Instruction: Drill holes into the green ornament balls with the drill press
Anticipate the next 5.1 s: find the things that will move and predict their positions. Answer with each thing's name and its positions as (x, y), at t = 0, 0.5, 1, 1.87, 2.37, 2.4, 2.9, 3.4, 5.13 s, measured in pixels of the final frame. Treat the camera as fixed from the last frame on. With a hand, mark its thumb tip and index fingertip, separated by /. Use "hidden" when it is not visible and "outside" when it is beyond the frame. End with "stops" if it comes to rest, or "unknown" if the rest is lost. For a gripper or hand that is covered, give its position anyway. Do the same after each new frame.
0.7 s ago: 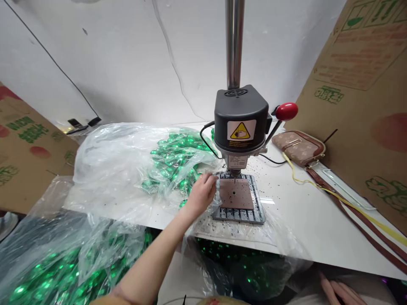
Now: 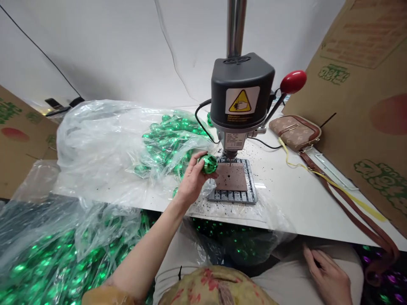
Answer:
green faceted ornament ball: (209, 164) (206, 175) (200, 182) (204, 177) (210, 179) (210, 179) (221, 186) (205, 173) (229, 172)
left hand: (204, 159)/(206, 151) (201, 167)/(206, 165) (189, 176)/(200, 173) (195, 171)/(207, 170) (201, 171)/(206, 164) (202, 172)/(206, 165) (213, 181)/(213, 175) (204, 170)/(203, 164) (234, 179)/(229, 165)

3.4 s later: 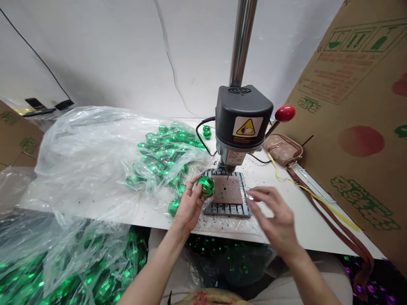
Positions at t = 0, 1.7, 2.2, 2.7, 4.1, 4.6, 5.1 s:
drill press feed lever with red knob: (285, 114) (285, 110) (295, 141) (290, 162) (280, 179) (295, 130) (295, 129)
green faceted ornament ball: (205, 186) (226, 185) (227, 185) (226, 185) (227, 184) (226, 186) (231, 213)
left hand: (204, 183)/(203, 176) (231, 192)/(226, 178) (231, 192)/(226, 178) (231, 192)/(226, 179) (232, 191)/(225, 179) (230, 191)/(225, 178) (234, 227)/(237, 218)
right hand: (250, 200)/(246, 192) (273, 77)/(281, 109) (289, 118)/(288, 156) (286, 148)/(286, 176) (263, 174)/(284, 192) (282, 107)/(286, 140) (290, 107)/(286, 141)

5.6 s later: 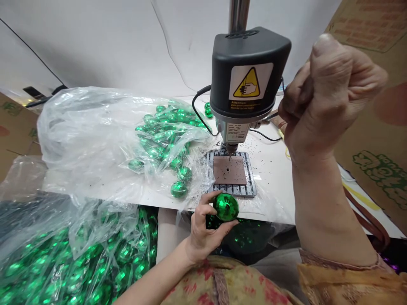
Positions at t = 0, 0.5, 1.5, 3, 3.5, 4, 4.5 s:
drill press feed lever with red knob: (323, 83) (323, 82) (318, 87) (318, 91) (326, 86) (330, 82) (334, 78)
green faceted ornament ball: (226, 207) (222, 204) (236, 231) hidden hidden hidden hidden
green faceted ornament ball: (184, 174) (184, 174) (184, 174) hidden (212, 157) (220, 161) (226, 163)
left hand: (234, 220)/(216, 214) (230, 216)/(222, 205) (236, 245)/(242, 237) (186, 169)/(194, 163) (209, 151)/(208, 149) (223, 163)/(215, 155) (230, 169)/(224, 156)
right hand: (320, 40)/(312, 100) (325, 40)/(306, 104) (325, 44)/(309, 108) (310, 58)/(298, 107) (314, 50)/(301, 107) (323, 36)/(306, 106) (323, 31)/(307, 103)

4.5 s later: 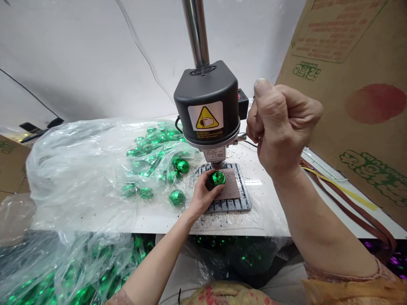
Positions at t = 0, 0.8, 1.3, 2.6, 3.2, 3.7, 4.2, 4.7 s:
drill press feed lever with red knob: (277, 112) (276, 141) (274, 158) (275, 148) (273, 118) (275, 119) (279, 118) (281, 114)
green faceted ornament ball: (182, 167) (182, 167) (182, 167) (182, 167) (182, 167) (185, 163) (211, 175) (221, 180)
left hand: (223, 184)/(216, 171) (226, 187)/(219, 173) (227, 188)/(219, 173) (226, 186)/(219, 172) (238, 255)/(242, 238) (193, 166)/(190, 159) (211, 176)/(206, 169) (225, 186)/(217, 172)
right hand: (254, 79)/(265, 130) (260, 116)/(268, 157) (260, 142)/(269, 173) (259, 128)/(271, 162) (259, 91)/(264, 134) (260, 90)/(265, 135) (260, 89)/(265, 135) (256, 83)/(261, 132)

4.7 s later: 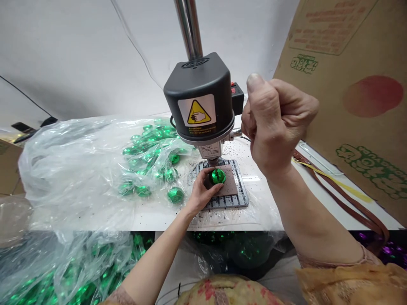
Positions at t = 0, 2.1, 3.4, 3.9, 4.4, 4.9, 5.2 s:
drill press feed lever with red knob: (273, 107) (268, 123) (270, 127) (274, 124) (275, 122) (274, 114) (273, 102)
green faceted ornament ball: hidden hidden hidden (203, 175) (209, 174) (214, 175) (217, 177)
left hand: (222, 183)/(214, 169) (221, 183)/(211, 172) (178, 177)/(180, 169) (203, 170)/(204, 165) (211, 171)/(210, 165) (221, 181)/(214, 167) (224, 183)/(217, 168)
right hand: (248, 75)/(254, 126) (254, 98)/(265, 143) (251, 97)/(262, 141) (251, 97)/(260, 141) (252, 93)/(255, 140) (246, 83)/(261, 134) (243, 67)/(258, 121)

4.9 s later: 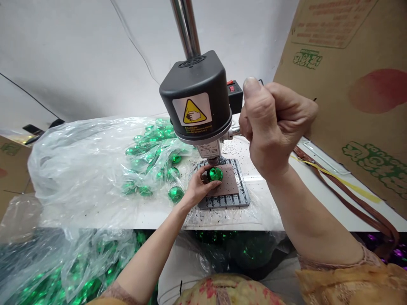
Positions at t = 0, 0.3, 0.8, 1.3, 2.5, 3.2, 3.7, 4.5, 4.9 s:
drill press feed lever with red knob: (270, 112) (269, 100) (268, 146) (267, 159) (267, 117) (266, 121) stops
green faceted ornament ball: (215, 175) (218, 176) (218, 177) (219, 178) (234, 237) hidden hidden hidden hidden
green faceted ornament ball: hidden hidden hidden hidden hidden hidden (179, 156) (201, 174) (209, 174)
left hand: (222, 180)/(215, 166) (225, 182)/(218, 168) (226, 182)/(219, 167) (225, 183)/(218, 168) (241, 241)/(235, 221) (176, 165)/(181, 159) (184, 158)/(182, 151) (202, 177)/(199, 164) (213, 181)/(208, 163)
right hand: (241, 81)/(257, 133) (236, 65)/(255, 119) (252, 121)/(259, 159) (248, 143)/(272, 170) (246, 89)/(262, 138) (247, 89)/(255, 138) stops

